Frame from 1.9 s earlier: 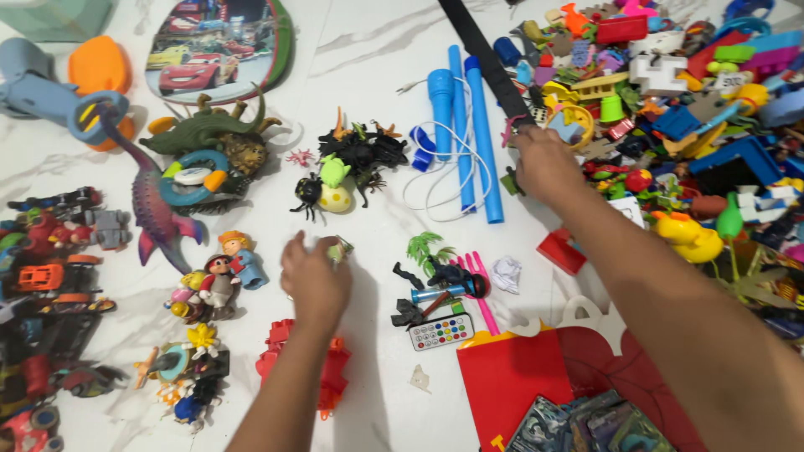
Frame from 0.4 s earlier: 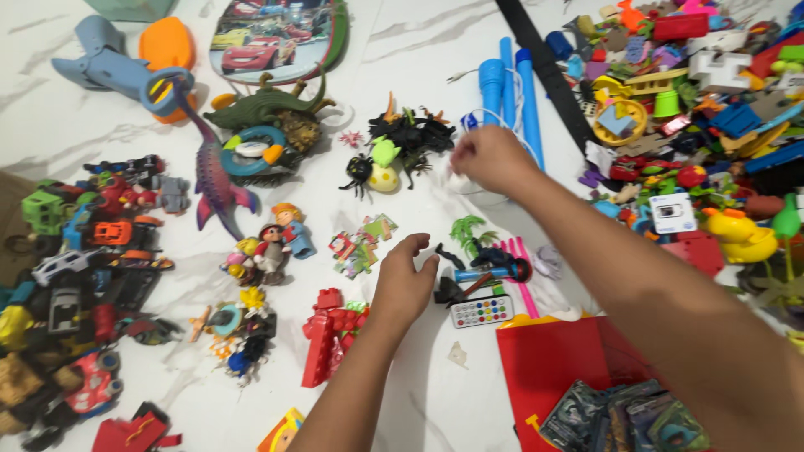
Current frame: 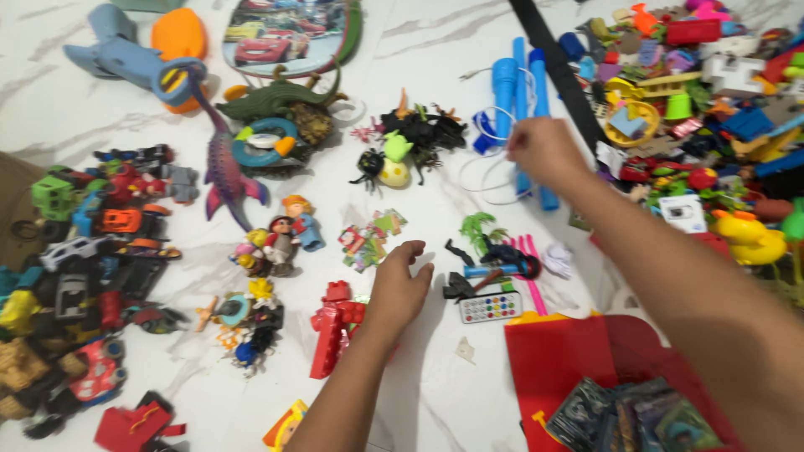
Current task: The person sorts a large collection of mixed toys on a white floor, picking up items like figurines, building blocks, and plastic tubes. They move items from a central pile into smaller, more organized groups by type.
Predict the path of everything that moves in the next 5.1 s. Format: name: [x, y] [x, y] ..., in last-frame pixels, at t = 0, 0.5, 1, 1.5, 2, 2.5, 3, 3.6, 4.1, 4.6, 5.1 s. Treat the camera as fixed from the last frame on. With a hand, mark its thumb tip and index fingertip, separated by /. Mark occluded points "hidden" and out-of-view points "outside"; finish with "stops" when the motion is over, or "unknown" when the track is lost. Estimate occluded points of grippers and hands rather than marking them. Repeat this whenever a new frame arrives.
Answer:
small light blue toy: hidden hidden hidden hidden hidden hidden hidden [584, 226] [584, 226] [593, 222] [579, 253]
green jigsaw puzzle piece: [579, 221] [572, 216] [545, 208] [515, 212] [488, 216] [462, 220] [365, 245] hidden hidden hidden hidden
small printed jigsaw puzzle piece: hidden hidden hidden [589, 244] [547, 210] hidden hidden hidden hidden hidden hidden
left hand: [430, 267]/[421, 244] [502, 261]/[499, 263] [546, 224]/[537, 222] [525, 254]/[525, 251] [541, 225]/[532, 210] [458, 222]/[461, 206] [366, 254]/[363, 232] [353, 256]/[335, 243] [347, 256]/[332, 235] [469, 280]/[452, 245] [501, 332]/[489, 296]
right hand: [508, 156]/[510, 148] [583, 206]/[582, 191] [551, 189]/[539, 198] [582, 241]/[573, 216] [566, 210]/[558, 211] [591, 221]/[608, 210] [592, 208]/[593, 193] [381, 221]/[371, 213] [408, 233]/[390, 212] [594, 246]/[582, 218] [588, 252]/[589, 239]

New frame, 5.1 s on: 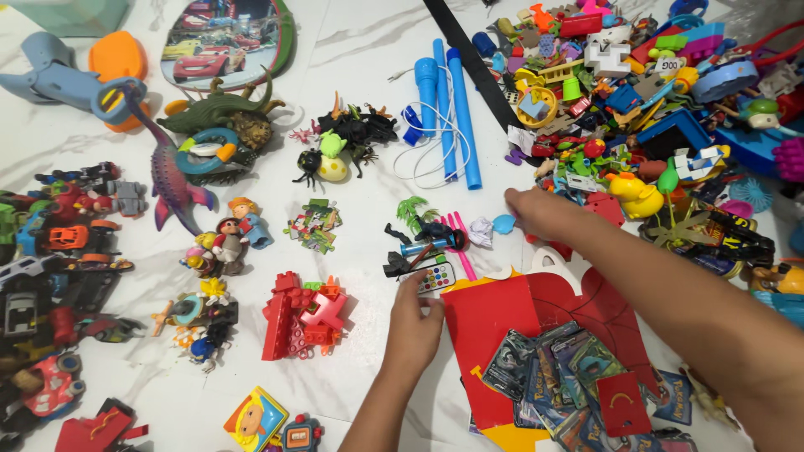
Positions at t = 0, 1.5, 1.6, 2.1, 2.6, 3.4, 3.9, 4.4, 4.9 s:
red rectangular building brick: [553, 246] [553, 246] [553, 246] [553, 246] [553, 246] [553, 246] [526, 239] [496, 231] [322, 300]
small light blue toy: [504, 223] [475, 209] [443, 224] [318, 123] stops
small pink cross-shaped piece: hidden hidden [459, 215] [465, 182] [432, 194] [306, 233] [296, 238] stops
left hand: [438, 303]/[426, 272] [435, 224]/[451, 230] [438, 213]/[457, 220] [326, 143]/[322, 120] [355, 162]/[345, 149] [298, 238]/[296, 226] [441, 258]/[444, 249] [491, 260]/[470, 233] [328, 321]/[308, 296]
right hand: [518, 224]/[518, 213] [476, 226]/[480, 216] [465, 233]/[451, 212] [474, 185]/[460, 174] [446, 193]/[436, 178] [484, 194]/[471, 184] [541, 236]/[544, 215] [511, 238]/[488, 222] [350, 290]/[328, 268]

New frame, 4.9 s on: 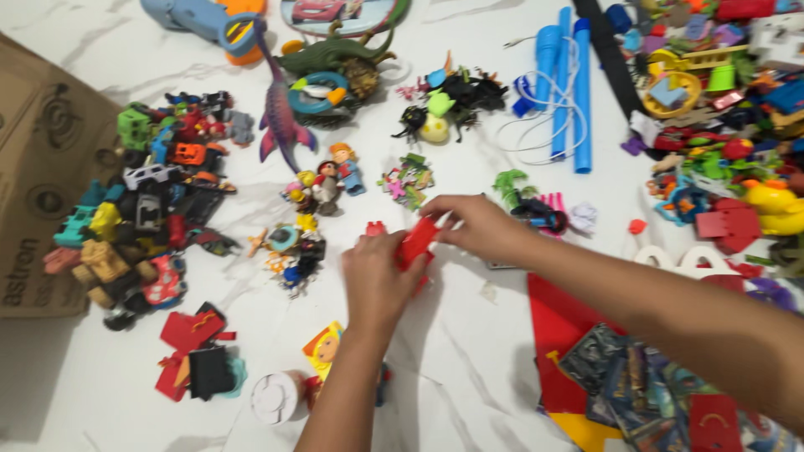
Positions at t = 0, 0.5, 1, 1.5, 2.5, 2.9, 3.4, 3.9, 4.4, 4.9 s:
red rectangular building brick: [416, 241] [389, 298] [381, 327] [390, 300] [376, 295] stops
tiny red-orange plastic piece: [637, 226] [637, 226] [589, 208] [424, 295] stops
red box-shaped toy with cartoon figure: [729, 225] [729, 225] [729, 225] [729, 225] [687, 217] [695, 203] [533, 236] [513, 253] [519, 258] [504, 246]
left hand: [422, 260]/[406, 234] [393, 278]/[359, 236] [389, 264]/[363, 237] [402, 341]/[405, 337] [553, 280]/[541, 261] [566, 283]/[561, 265] [541, 250]/[514, 219] [522, 260]/[497, 231] [529, 267]/[511, 231] [507, 241]/[478, 213]
right hand: [442, 238]/[424, 213] [534, 163]/[531, 154] [587, 218]/[581, 205] [446, 289]/[443, 268] [697, 238]/[683, 198] [682, 210]/[666, 184] [559, 256]/[535, 207] [528, 273]/[518, 229] [537, 250]/[523, 230] [520, 271]/[507, 226]

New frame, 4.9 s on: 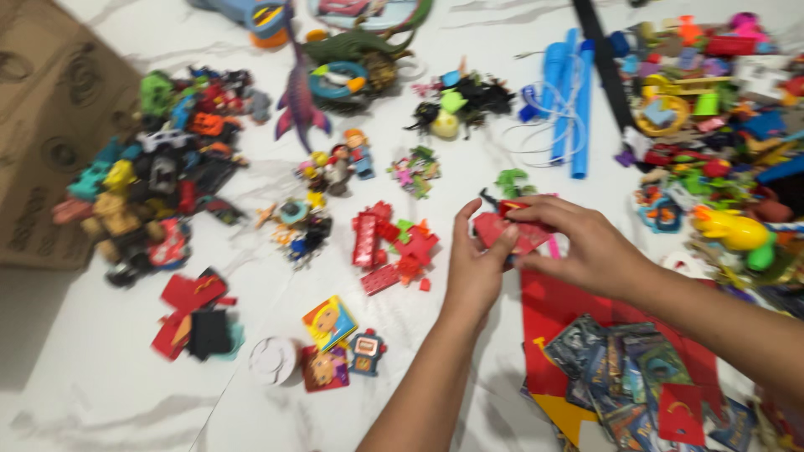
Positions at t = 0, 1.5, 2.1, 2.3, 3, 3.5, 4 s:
red box-shaped toy with cartoon figure: [509, 230] [477, 254] [286, 308] [300, 310] [269, 314] stops
yellow rubber duck: [734, 230] [734, 230] [734, 230] [734, 230] [734, 230] [694, 199] [690, 174]
left hand: [510, 231]/[483, 205] [478, 250]/[468, 232] [277, 305]/[268, 297] [285, 307]/[283, 304] [475, 213]/[476, 209] [606, 213]/[606, 213] [598, 221]/[599, 224]
right hand: [520, 258]/[511, 216] [492, 287]/[479, 222] [435, 292]/[419, 264] [427, 290]/[412, 266] [474, 223]/[461, 196] [693, 220]/[692, 189] [683, 179]/[683, 141]

